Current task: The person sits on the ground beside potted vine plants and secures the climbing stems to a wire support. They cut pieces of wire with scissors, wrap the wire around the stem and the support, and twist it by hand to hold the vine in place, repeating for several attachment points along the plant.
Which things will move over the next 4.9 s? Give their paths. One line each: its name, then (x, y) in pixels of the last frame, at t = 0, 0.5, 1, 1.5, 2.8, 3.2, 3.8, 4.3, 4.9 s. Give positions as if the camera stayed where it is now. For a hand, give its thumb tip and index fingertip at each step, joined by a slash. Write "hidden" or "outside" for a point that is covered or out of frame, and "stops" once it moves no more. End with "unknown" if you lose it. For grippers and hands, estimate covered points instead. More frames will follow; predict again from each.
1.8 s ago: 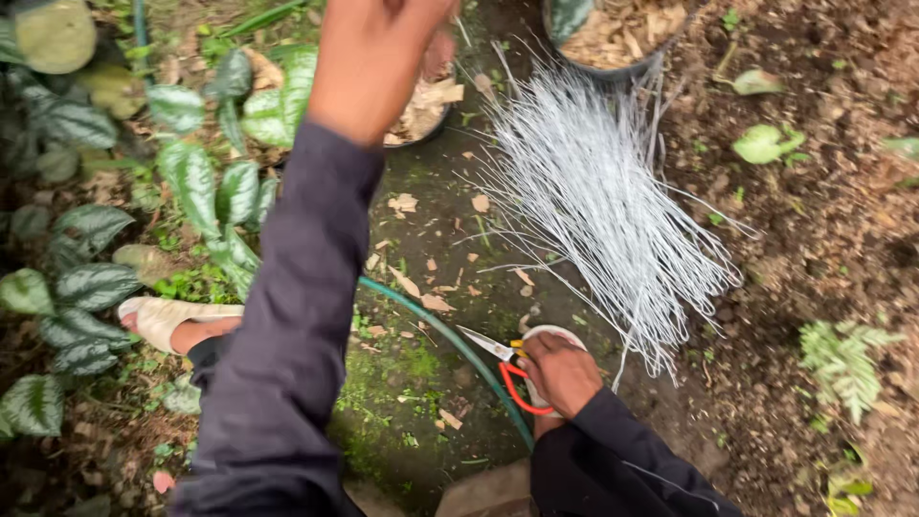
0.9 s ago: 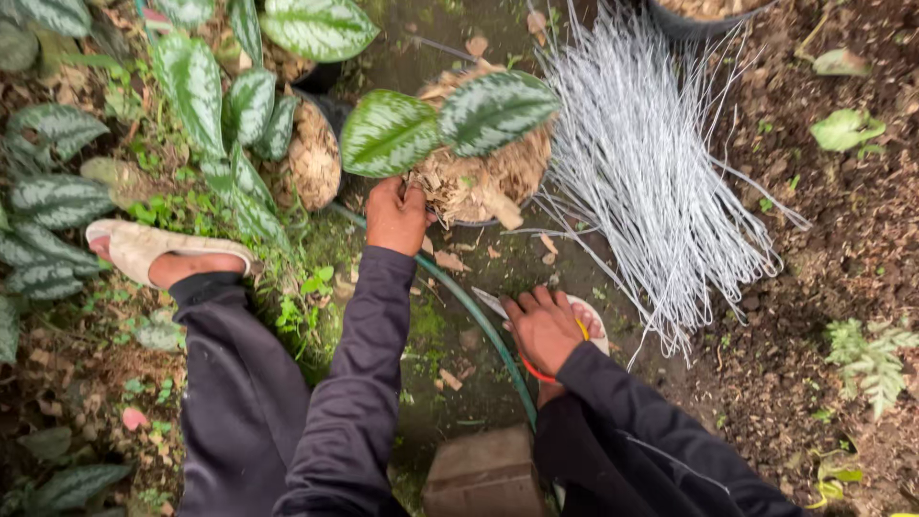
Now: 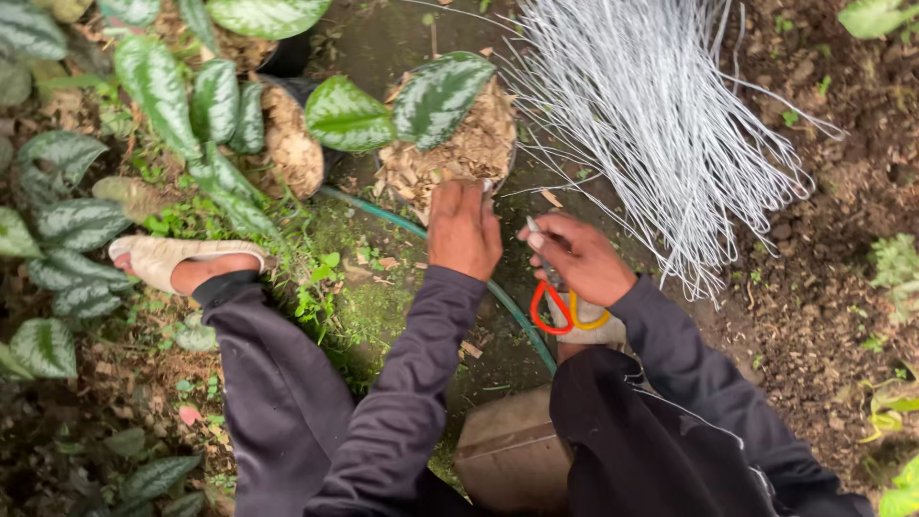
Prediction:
scissors with red and yellow handles: (550, 273) (537, 269) (551, 279) (540, 259) (548, 277) (542, 254) (561, 289) (542, 281) (559, 269)
black pot with two-leaf vine: (448, 144) (464, 151) (464, 151) (474, 145) (467, 144) (462, 140) (450, 117) (438, 122) (445, 154)
left hand: (484, 206)/(484, 185) (479, 222)/(480, 189) (552, 294)/(554, 274) (504, 213)/(505, 188) (494, 207)/(502, 184) (490, 205)/(500, 180) (441, 185)/(445, 166) (438, 186)/(441, 169) (406, 219)/(393, 210)
right hand: (534, 238)/(524, 240) (513, 226)/(518, 231) (538, 234)/(546, 222) (517, 215)/(515, 221) (516, 207)/(519, 212) (514, 203)/(512, 210) (529, 242)/(529, 254) (510, 232)/(510, 245) (530, 223)/(528, 232)

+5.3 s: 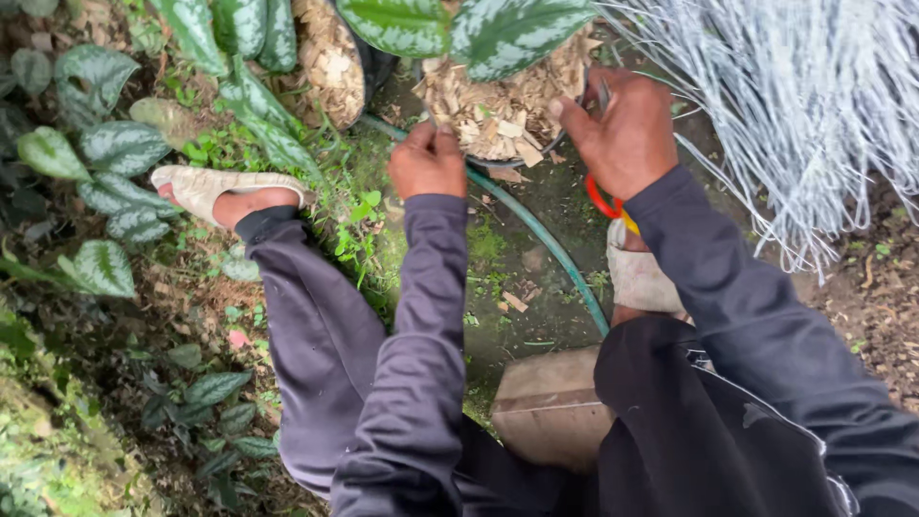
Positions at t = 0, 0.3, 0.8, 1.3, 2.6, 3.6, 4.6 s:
scissors with red and yellow handles: (603, 194) (622, 208) (652, 232) (707, 248) hidden (673, 195) (697, 268)
black pot with two-leaf vine: (503, 89) (494, 86) (523, 81) (516, 69) (564, 69) (540, 48) (521, 58)
left hand: (445, 129)/(447, 140) (439, 126)/(436, 133) (435, 91)/(440, 81) (428, 39)/(430, 19) (614, 150)/(610, 131) (593, 140)/(599, 113) (529, 156)/(526, 136)
right hand: (559, 106)/(595, 99) (560, 105)/(578, 100) (613, 161)/(606, 176) (709, 190)/(680, 177) (640, 157)/(640, 159) (629, 123)/(634, 131) (666, 204)/(654, 220)

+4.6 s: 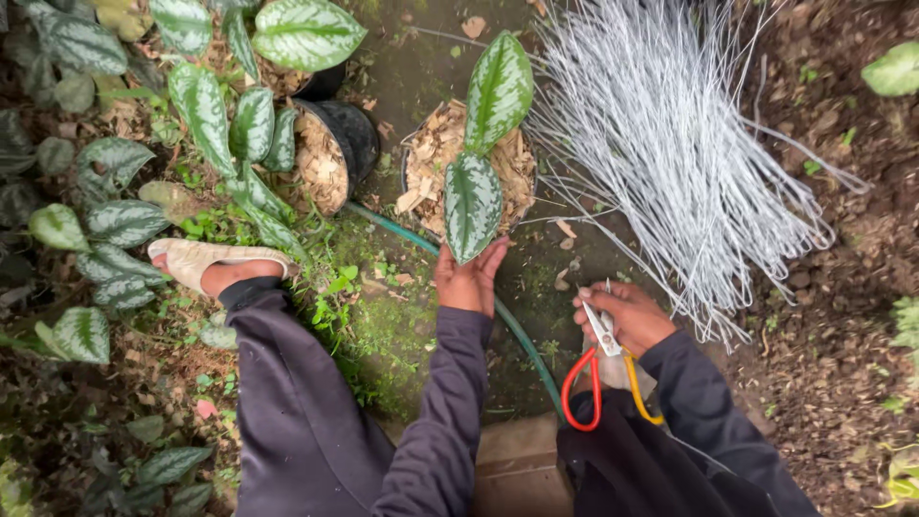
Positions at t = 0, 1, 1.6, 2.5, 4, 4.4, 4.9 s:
scissors with red and yellow handles: (607, 342) (597, 321) (596, 344) (542, 322) (546, 313) (546, 306) (545, 337)
black pot with two-leaf vine: (468, 172) outside outside hidden hidden hidden hidden
black pot with leafy vine: (327, 155) (327, 155) (322, 174) (482, 218) (492, 210) stops
left hand: (472, 249)/(470, 233) outside (326, 204)/(334, 186) (490, 290)/(486, 278) (503, 254)/(514, 235) (506, 253)/(516, 240) (497, 278)/(511, 260)
right hand: (580, 289)/(573, 301) (563, 268)/(558, 279) (561, 288)/(556, 300) (522, 280)/(525, 288) (524, 254)/(530, 260) (526, 244)/(516, 250) (514, 280)/(524, 280)

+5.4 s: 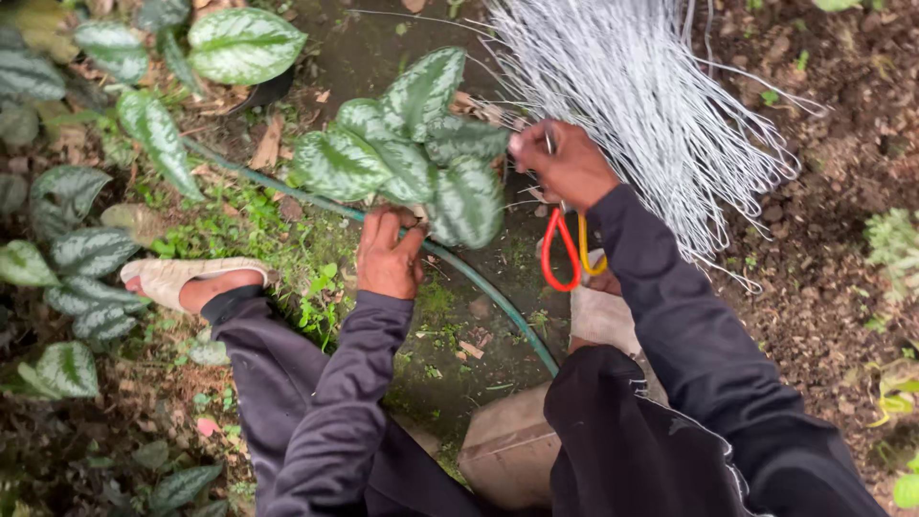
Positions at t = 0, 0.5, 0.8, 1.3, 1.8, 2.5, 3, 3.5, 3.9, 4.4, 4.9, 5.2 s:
scissors with red and yellow handles: (561, 205) (501, 257) (568, 270) (536, 271) (526, 265) (528, 261) (517, 279) (542, 300) (553, 294) (565, 286) (523, 225) (489, 292)
black pot with leafy vine: (448, 165) (419, 167) (430, 167) (438, 161) (443, 170) (448, 170) (437, 173) (415, 180) (427, 171) (428, 170) (417, 168) (413, 164)
left hand: (408, 252)/(424, 227) (355, 212)/(360, 192) (476, 290)/(474, 275) (484, 210)/(474, 189) (478, 216)/(475, 203) (474, 223)/(482, 200) (455, 242)/(471, 220) (393, 249)/(406, 236) (394, 246)/(405, 235) (393, 247)/(404, 235) (361, 231)/(369, 223) (329, 210)/(336, 177)
right hand: (518, 151)/(528, 157) (468, 210)/(484, 196) (552, 227)/(552, 211) (519, 241)/(522, 241) (499, 223)/(501, 224) (495, 213)/(494, 221) (475, 233)/(474, 245) (492, 241)/(518, 223) (495, 194)/(495, 191) (507, 192)/(510, 165) (473, 156)/(475, 145) (456, 232)/(463, 215)

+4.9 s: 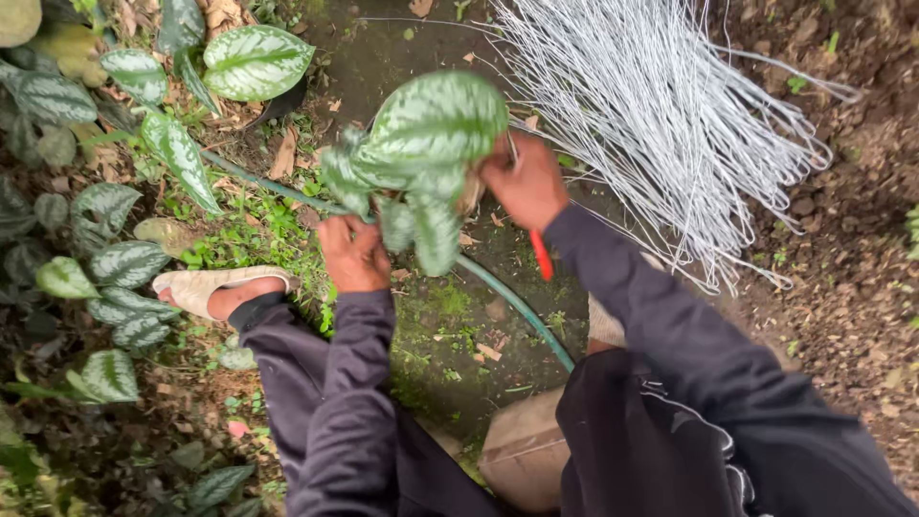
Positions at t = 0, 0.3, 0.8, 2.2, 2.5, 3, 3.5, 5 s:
scissors with red and yellow handles: (533, 230) (501, 298) (582, 284) (530, 283) (524, 285) (527, 286) (525, 285) (585, 319)
black pot with leafy vine: (424, 175) (420, 171) (424, 172) (450, 189) (450, 195) (450, 194) (442, 179) (433, 182)
left hand: (372, 240)/(378, 232) (339, 221)/(344, 188) (474, 307)/(471, 294) (472, 237)/(464, 227) (471, 234)/(465, 222) (467, 239)/(466, 222) (465, 238)/(460, 222) (668, 225)/(691, 203)
right hand: (479, 162)/(481, 150) (466, 238)/(472, 220) (547, 241)/(548, 224) (500, 250)/(505, 250) (491, 243)/(488, 237) (488, 240)/(488, 240) (481, 236)/(479, 249) (572, 390)/(585, 402)

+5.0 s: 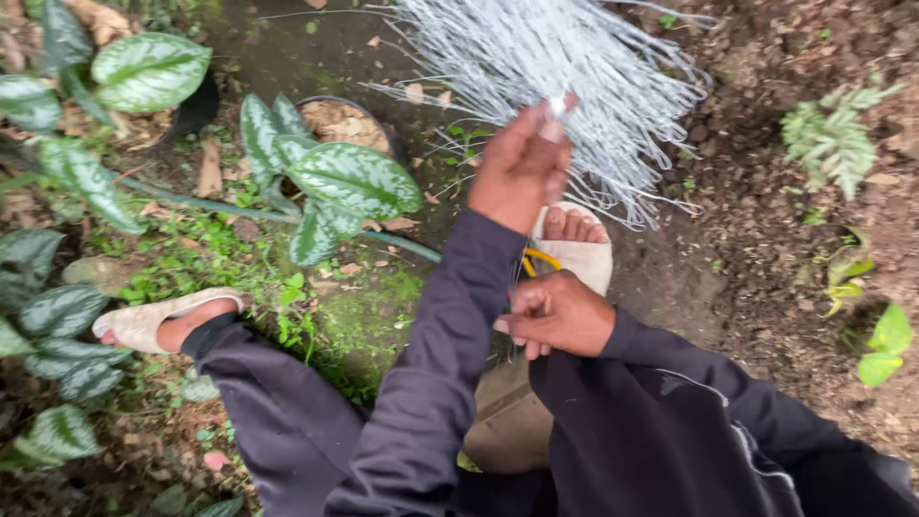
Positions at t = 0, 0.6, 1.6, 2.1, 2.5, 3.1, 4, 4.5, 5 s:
white wire hanger: (553, 122) (464, 120) (511, 221) (477, 228) (503, 233) (521, 230) (481, 236) (496, 243) (486, 267)
left hand: (556, 141)/(574, 118) (458, 147)/(460, 134) (508, 253)/(492, 216) (463, 291)/(463, 292) (497, 254)/(495, 258) (461, 235)/(459, 228) (455, 231)/(461, 229) (462, 229)/(468, 221) (466, 254)/(479, 261)
right hand: (508, 320)/(522, 330) (508, 272)/(505, 256) (525, 182)/(518, 153) (615, 104)/(628, 98) (517, 237)/(512, 234) (548, 197)/(548, 202) (571, 170)/(569, 177) (559, 162)/(554, 170) (634, 128)/(655, 112)

